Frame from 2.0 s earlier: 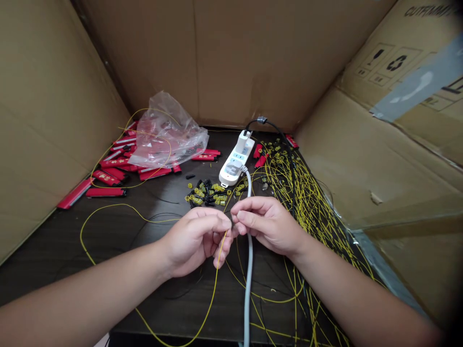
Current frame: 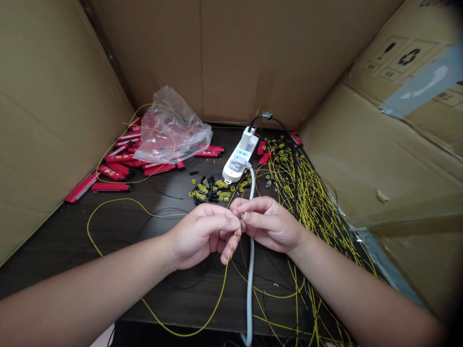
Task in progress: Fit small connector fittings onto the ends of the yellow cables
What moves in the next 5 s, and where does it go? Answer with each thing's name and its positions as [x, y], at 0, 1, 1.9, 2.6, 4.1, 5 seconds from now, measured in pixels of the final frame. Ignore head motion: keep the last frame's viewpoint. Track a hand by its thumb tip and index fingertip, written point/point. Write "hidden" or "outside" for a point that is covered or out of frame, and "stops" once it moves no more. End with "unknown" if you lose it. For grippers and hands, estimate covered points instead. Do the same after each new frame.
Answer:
right hand: [243, 219]/[242, 211] [243, 223]/[240, 216] [243, 223]/[240, 217] [246, 225]/[243, 218] [251, 223]/[248, 220] [249, 222]/[246, 217]

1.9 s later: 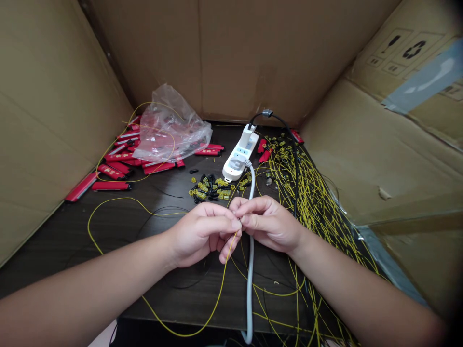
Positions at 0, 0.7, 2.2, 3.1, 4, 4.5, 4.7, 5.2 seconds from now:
thin yellow cable: [181, 334] [182, 334] [183, 331] [183, 329] [180, 315] [178, 318] [177, 316] [176, 312]
left hand: [242, 226]/[240, 239] [243, 226]/[238, 239] [244, 227]/[239, 240] [245, 224]/[240, 236] [248, 228]/[246, 232] [247, 226]/[242, 228] [246, 223]/[242, 227] [243, 219]/[242, 223]

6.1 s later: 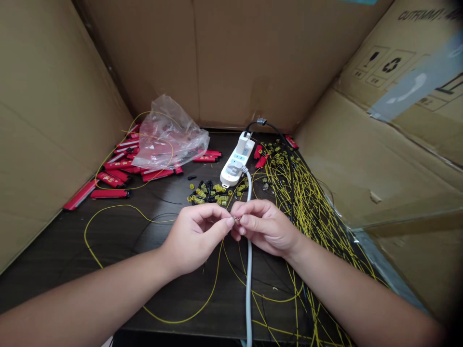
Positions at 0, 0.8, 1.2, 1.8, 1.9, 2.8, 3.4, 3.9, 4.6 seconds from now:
left hand: [238, 221]/[237, 230] [236, 221]/[237, 230] [233, 219]/[235, 226] [233, 219]/[235, 229] [233, 219]/[234, 229] [237, 227]/[238, 230] [235, 227]/[235, 218] [234, 224]/[235, 215] [232, 220]/[231, 217]
right hand: [241, 220]/[239, 216] [239, 218]/[237, 218] [239, 219]/[238, 221] [239, 219]/[239, 228] [240, 218]/[241, 228] [237, 217]/[242, 235] [237, 212]/[242, 233] [239, 215]/[232, 216] [237, 217]/[234, 220]

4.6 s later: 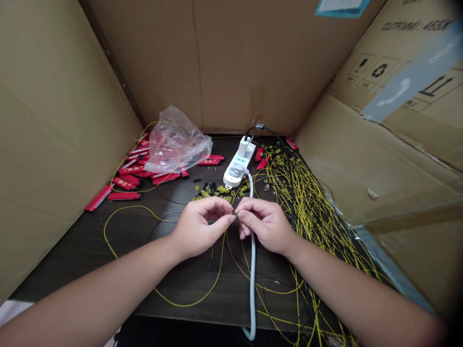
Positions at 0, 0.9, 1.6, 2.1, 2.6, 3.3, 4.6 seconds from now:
left hand: [234, 217]/[233, 214] [232, 217]/[235, 216] [235, 216]/[236, 216] [234, 219]/[238, 216] [239, 221]/[237, 212] [233, 220]/[238, 223] [238, 220]/[237, 226]
right hand: [239, 213]/[236, 217] [239, 207]/[243, 225] [238, 212]/[235, 216] [237, 211]/[238, 219] [236, 213]/[237, 218] [235, 209]/[236, 215] [237, 211]/[241, 221]

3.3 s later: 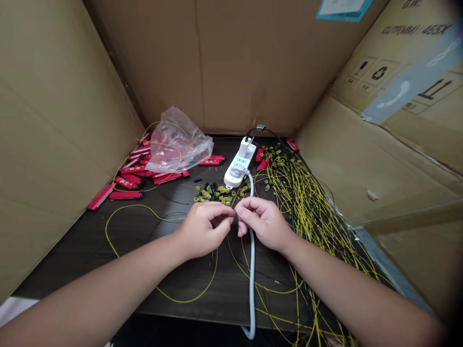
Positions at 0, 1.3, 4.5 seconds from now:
left hand: [233, 219]/[238, 223] [238, 219]/[237, 225] [233, 217]/[234, 214]

